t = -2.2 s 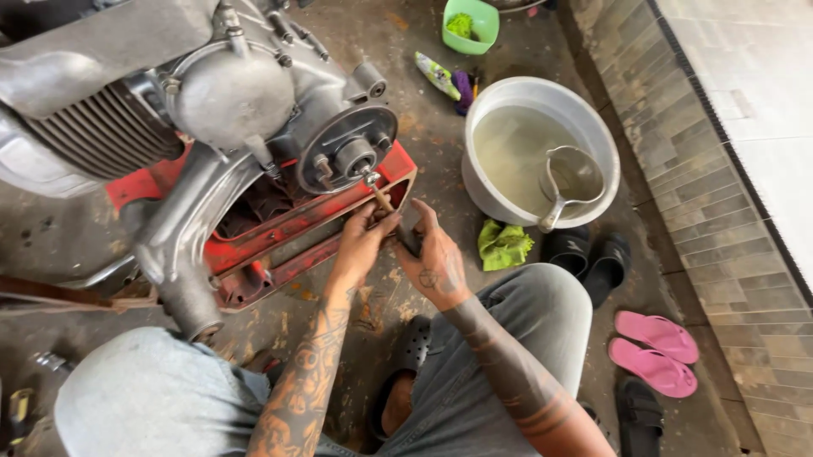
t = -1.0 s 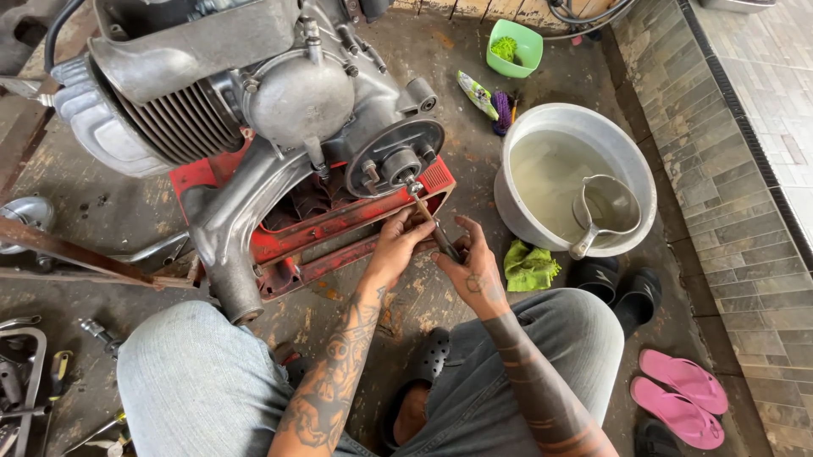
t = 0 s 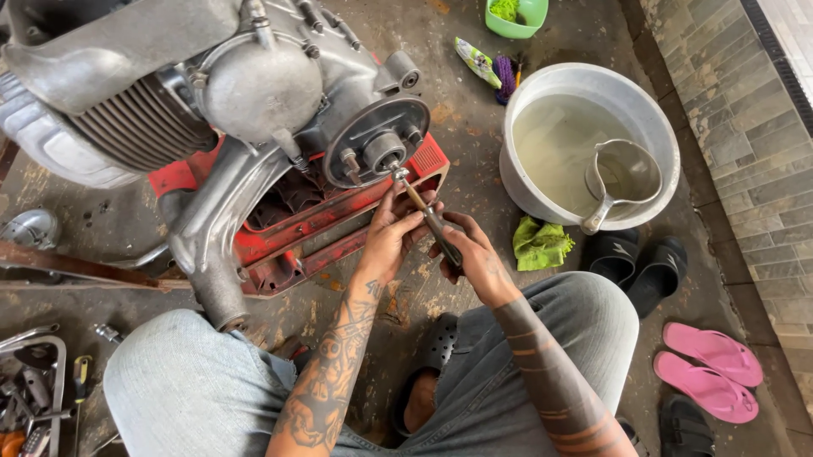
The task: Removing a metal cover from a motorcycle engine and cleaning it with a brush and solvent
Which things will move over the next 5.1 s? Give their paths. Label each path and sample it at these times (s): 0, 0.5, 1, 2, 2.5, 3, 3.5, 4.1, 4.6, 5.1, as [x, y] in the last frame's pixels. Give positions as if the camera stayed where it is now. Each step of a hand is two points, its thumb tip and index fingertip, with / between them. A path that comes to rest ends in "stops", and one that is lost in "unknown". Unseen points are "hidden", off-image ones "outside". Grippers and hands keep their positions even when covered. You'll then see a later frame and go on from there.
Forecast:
dark-handled screwdriver: [429, 217] [424, 214] [428, 222] [468, 217] [470, 217] [466, 216] [458, 226] [411, 291] [399, 255] [391, 259]
left hand: [421, 214]/[405, 179] [400, 208]/[374, 173] [391, 211]/[383, 180] [384, 209]/[390, 192] [380, 208]/[379, 194] [297, 239]/[297, 235] [265, 232]/[272, 230] [228, 260]/[229, 233] [209, 285]/[201, 248] [225, 288]/[217, 252]
right hand: [445, 231]/[450, 214] [437, 240]/[451, 203] [446, 249]/[454, 209] [484, 244]/[497, 203] [485, 245]/[502, 201] [480, 244]/[494, 202] [471, 245]/[481, 207] [430, 287]/[422, 274] [424, 255]/[414, 247] [417, 258]/[411, 252]

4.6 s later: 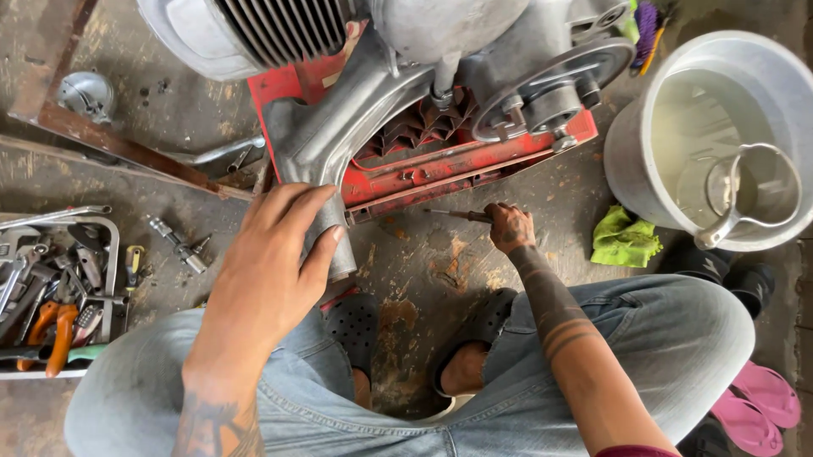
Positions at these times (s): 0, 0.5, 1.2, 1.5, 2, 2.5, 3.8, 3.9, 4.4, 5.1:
round metal cover plate with holes: [554, 91] [554, 91] [554, 91] [554, 91] [552, 98] [565, 132] [115, 432] outside outside outside
left hand: [335, 236]/[330, 189] [346, 241]/[342, 194] [481, 190]/[467, 124] [519, 154]/[482, 89] [515, 140]/[486, 99] [531, 152]/[512, 143] outside outside outside outside
right hand: [496, 222]/[486, 211] [485, 224]/[480, 215] [607, 161]/[607, 152] [621, 105]/[619, 86] [586, 115]/[588, 84] [593, 117]/[594, 111] [311, 325]/[274, 308] [270, 347]/[260, 349] [301, 309]/[314, 311] [258, 343]/[211, 344]

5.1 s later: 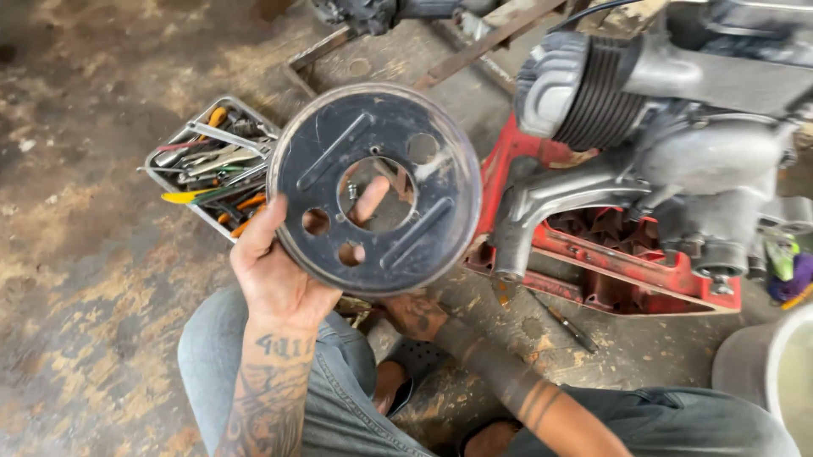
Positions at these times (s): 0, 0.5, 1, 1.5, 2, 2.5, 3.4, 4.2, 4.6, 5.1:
round metal cover plate with holes: [376, 192] [475, 202] [632, 288] [574, 260] [572, 271] [568, 273] [626, 300] [635, 312] [630, 311] [610, 307]
pink toothbrush: [377, 305] [539, 343] [630, 317] [623, 348] [600, 353] [635, 342] [686, 343] [678, 352] [681, 352] [651, 350]
left hand: [275, 190]/[315, 155] [390, 216]/[431, 199] [572, 266]/[604, 260] [520, 269]/[538, 260] [513, 290]/[529, 271] [507, 287]/[523, 269] [572, 295]/[597, 273] [587, 300]/[609, 283] [579, 300]/[600, 285] [550, 312]/[575, 289]
right hand: [399, 296]/[377, 274] [549, 359]/[544, 351] [632, 332]/[631, 322] [614, 351]/[620, 340] [602, 354]/[604, 347] [627, 348]/[628, 341] [670, 350]/[674, 337] [666, 360]/[669, 350] [669, 358]/[675, 351] [659, 356]/[663, 349]

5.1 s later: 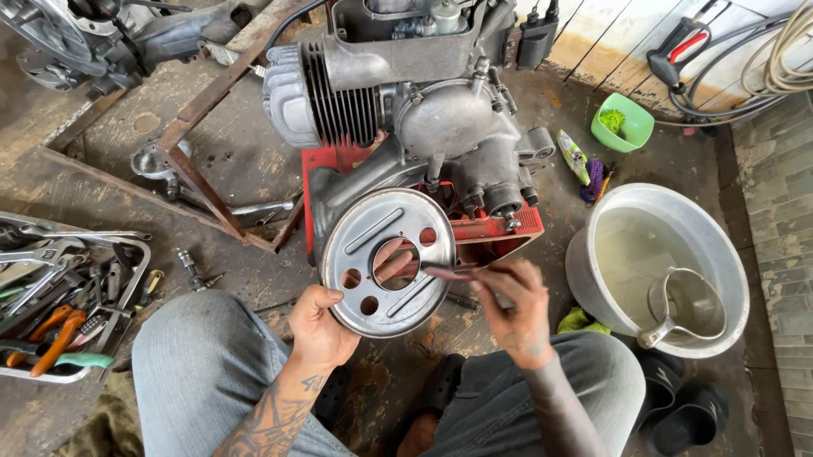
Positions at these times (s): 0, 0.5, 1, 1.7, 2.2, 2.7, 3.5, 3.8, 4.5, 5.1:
round metal cover plate with holes: [390, 263] [441, 320] [418, 304] [420, 298] [424, 318] [425, 317] [366, 262] [371, 262] [368, 265] [419, 312]
pink toothbrush: [471, 275] [534, 243] [487, 263] [446, 300] [446, 309] [467, 277] [456, 291] [469, 264] [428, 308] [453, 290]
left hand: [344, 290]/[362, 259] [384, 313]/[420, 265] [374, 281]/[408, 266] [363, 277]/[396, 271] [388, 282]/[413, 285] [398, 276]/[407, 278] [294, 231]/[335, 225] [300, 234]/[335, 228] [297, 239]/[331, 232] [370, 278]/[397, 272]
right hand: [479, 277]/[479, 271] [531, 258]/[533, 249] [486, 272]/[488, 261] [443, 303]/[439, 289] [447, 309]/[440, 301] [462, 278]/[458, 268] [453, 290]/[451, 283] [464, 280]/[460, 273] [430, 307]/[425, 299] [445, 298]/[440, 284]

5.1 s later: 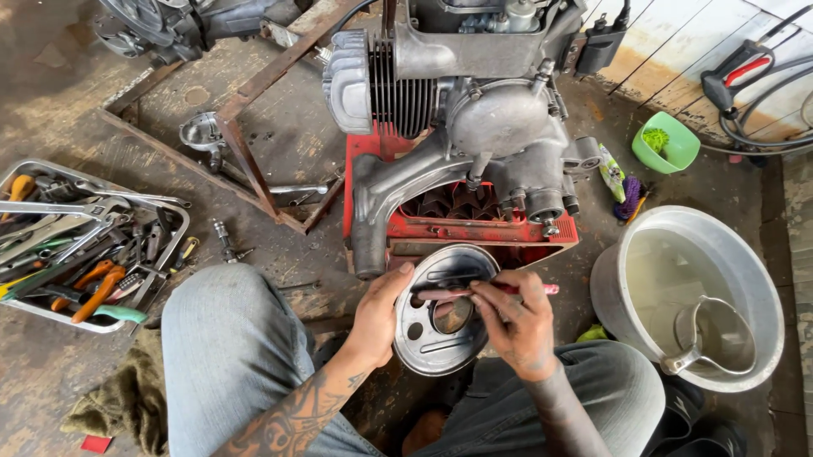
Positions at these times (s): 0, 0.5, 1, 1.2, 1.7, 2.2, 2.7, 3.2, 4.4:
round metal cover plate with holes: [446, 310] [440, 319] [436, 321] [416, 283] [422, 259] [448, 314] [451, 310] [465, 309] [450, 289]
pink toothbrush: [483, 292] [469, 294] [510, 272] [512, 261] [448, 320] [457, 312] [509, 273] [524, 256] [491, 276]
left hand: [401, 271]/[427, 268] [400, 274]/[427, 281] [395, 275]/[424, 275] [365, 250]/[396, 236] [362, 215]/[385, 229] [402, 276]/[410, 279] [418, 262]/[434, 273] [410, 265]/[439, 269] [406, 263]/[429, 265]
right hand: [474, 299]/[471, 285] [470, 291]/[471, 276] [483, 280]/[481, 268] [507, 266]/[510, 253] [441, 323]/[436, 315] [455, 317]/[444, 310] [497, 276]/[496, 263] [525, 262]/[529, 250] [486, 278]/[490, 265]

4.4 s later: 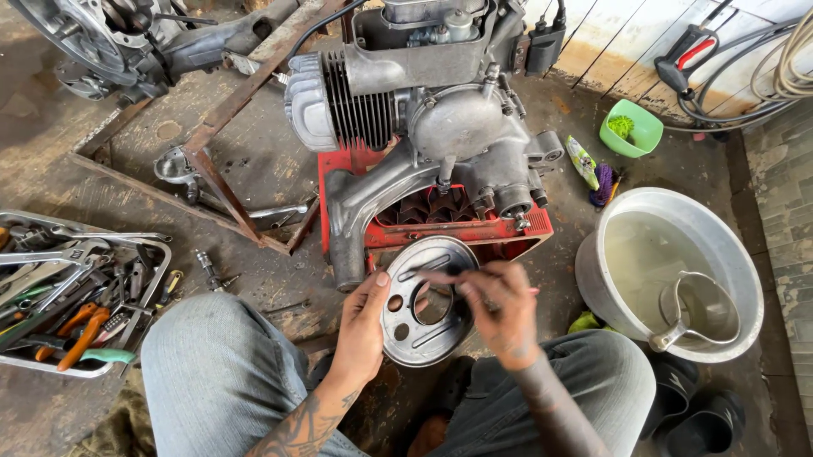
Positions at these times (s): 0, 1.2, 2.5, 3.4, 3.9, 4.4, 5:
round metal cover plate with holes: [429, 301] [418, 298] [415, 295] [410, 283] [378, 263] [381, 267] [409, 289]
pink toothbrush: [470, 283] [441, 291] [477, 272] [432, 305] [443, 305] [449, 301] [469, 281]
left hand: [383, 280]/[407, 278] [372, 275]/[391, 276] [371, 283]/[388, 266] [363, 277]/[371, 256] [309, 264]/[326, 245] [309, 266]/[326, 250] [351, 283]/[373, 258]
right hand: [465, 286]/[467, 272] [445, 289]/[444, 276] [467, 281]/[465, 269] [428, 309]/[426, 299] [442, 307]/[440, 299] [449, 304]/[446, 295] [470, 290]/[471, 275]

